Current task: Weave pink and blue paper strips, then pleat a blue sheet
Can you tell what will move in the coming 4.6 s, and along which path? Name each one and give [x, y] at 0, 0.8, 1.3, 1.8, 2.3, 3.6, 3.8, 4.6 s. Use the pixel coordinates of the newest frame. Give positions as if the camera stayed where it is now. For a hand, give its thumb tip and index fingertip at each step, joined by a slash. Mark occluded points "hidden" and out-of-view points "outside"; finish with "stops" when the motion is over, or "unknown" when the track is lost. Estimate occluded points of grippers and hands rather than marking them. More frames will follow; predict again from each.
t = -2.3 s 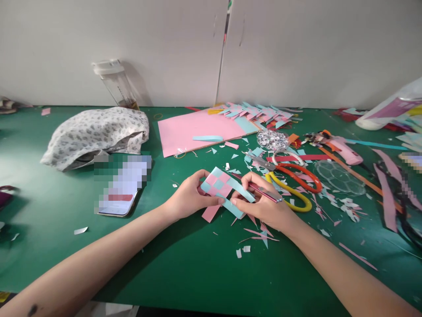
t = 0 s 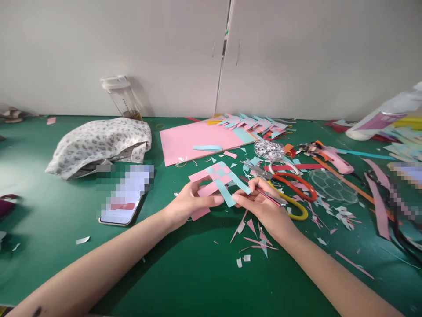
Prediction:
woven pink and blue paper piece: [220, 174] [218, 178] [217, 180] [218, 183] [220, 182] [218, 185] stops
left hand: [223, 198]/[220, 177] [226, 198]/[209, 193] [226, 199]/[209, 193] [227, 204]/[212, 194] [230, 206]/[214, 194] [228, 205]/[211, 196] [228, 205]/[212, 196] [226, 202]/[209, 197]

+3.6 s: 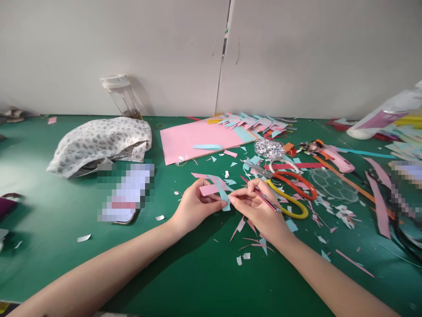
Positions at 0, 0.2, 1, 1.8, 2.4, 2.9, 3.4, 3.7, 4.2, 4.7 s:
woven pink and blue paper piece: [218, 184] [218, 184] [217, 184] [218, 185] [216, 179] [215, 182] [217, 179] [222, 176] [230, 178] [209, 190]
dark pink metal tweezers: [265, 199] [265, 199] [264, 203] [261, 202] [261, 204] [261, 203] [266, 197] [275, 194] [290, 194] [262, 182]
left hand: [228, 203]/[211, 195] [228, 203]/[212, 195] [226, 200]/[209, 196] [226, 201]/[210, 196] [223, 192]/[204, 191] [224, 192]/[212, 188] [226, 195]/[211, 188] [228, 200]/[210, 193] [191, 163]/[204, 180] [215, 183]/[206, 183]
right hand: [233, 197]/[252, 194] [233, 198]/[252, 194] [233, 198]/[251, 197] [232, 199]/[250, 197] [233, 201]/[250, 202] [233, 200]/[248, 201] [240, 190]/[256, 194] [242, 189]/[261, 190] [254, 188]/[271, 190] [261, 187]/[247, 166]

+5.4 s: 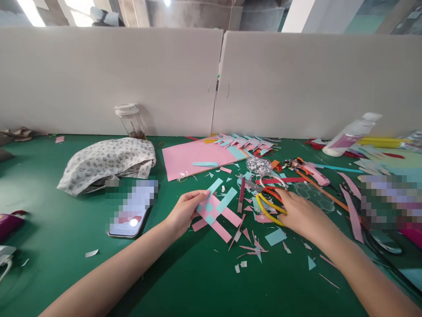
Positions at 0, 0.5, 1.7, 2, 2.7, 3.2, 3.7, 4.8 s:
woven pink and blue paper piece: [210, 209] [212, 209] [222, 202] [220, 203] [220, 202] [219, 207] stops
yellow and red handled scissors: [263, 197] [287, 177] [232, 208] [229, 207] [229, 208] [230, 212] stops
right hand: [284, 211]/[275, 197] [274, 181]/[283, 191] [227, 220]/[240, 200] [225, 218]/[237, 199] [228, 218]/[240, 206] [229, 219]/[242, 211] [231, 220]/[242, 207] [227, 220]/[240, 209]

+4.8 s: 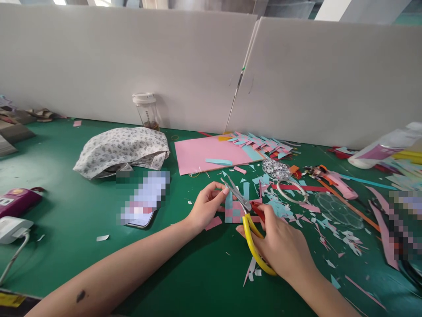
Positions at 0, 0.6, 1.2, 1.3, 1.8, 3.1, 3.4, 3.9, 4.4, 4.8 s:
woven pink and blue paper piece: [235, 210] [235, 210] [236, 211] [236, 211] [227, 205] [228, 213] [228, 214] stops
yellow and red handled scissors: [251, 217] [248, 216] [249, 217] [250, 216] [276, 205] [255, 218] [256, 218] [256, 220] [262, 216] [259, 223]
left hand: [230, 188]/[227, 193] [232, 190]/[227, 194] [233, 191]/[228, 195] [233, 190]/[228, 195] [222, 183]/[218, 189] [234, 196]/[229, 196] stops
right hand: [243, 224]/[257, 213] [240, 223]/[254, 212] [244, 222]/[259, 215] [244, 221]/[259, 216] [267, 210]/[282, 210] [249, 225]/[261, 214] [250, 228]/[264, 220] [251, 227]/[268, 224] [256, 222]/[269, 223] [255, 229]/[265, 220]

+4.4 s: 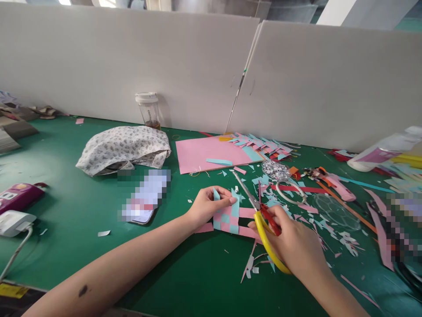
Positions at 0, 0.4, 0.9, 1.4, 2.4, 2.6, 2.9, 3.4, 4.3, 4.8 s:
yellow and red handled scissors: [260, 215] [258, 222] [255, 222] [256, 222] [256, 223] [256, 223] [256, 223] [256, 222] [253, 220] [252, 218]
right hand: [255, 221]/[268, 222] [253, 228]/[264, 219] [249, 227]/[262, 220] [251, 228]/[263, 215] [249, 229]/[263, 221] [249, 230]/[265, 225] [248, 231]/[267, 227] [252, 228]/[270, 229] [247, 225]/[259, 218] [246, 225]/[262, 227]

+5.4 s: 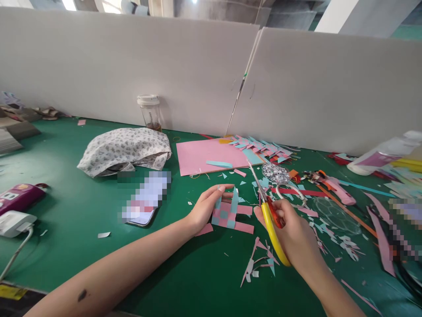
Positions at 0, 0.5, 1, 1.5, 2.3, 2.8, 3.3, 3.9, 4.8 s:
woven pink and blue paper piece: [224, 213] [223, 212] [226, 206] [235, 201] [237, 207] [234, 232] [226, 195] [231, 204] [229, 207]
yellow and red handled scissors: [267, 206] [266, 198] [266, 195] [283, 191] [270, 197] [258, 214] [254, 209] [245, 210] [245, 211]
left hand: [225, 185]/[234, 186] [212, 176]/[227, 178] [213, 178]/[227, 179] [231, 193]/[232, 184] [230, 209]/[243, 189] [245, 210]/[243, 219] [220, 182]/[220, 187] [226, 188]/[223, 188] [226, 187]/[225, 190]
right hand: [256, 210]/[271, 215] [253, 208]/[267, 205] [250, 206]/[263, 200] [260, 201]/[273, 198] [249, 206]/[261, 201] [247, 226]/[251, 214] [243, 216]/[256, 208] [239, 213]/[252, 207] [240, 214]/[252, 206]

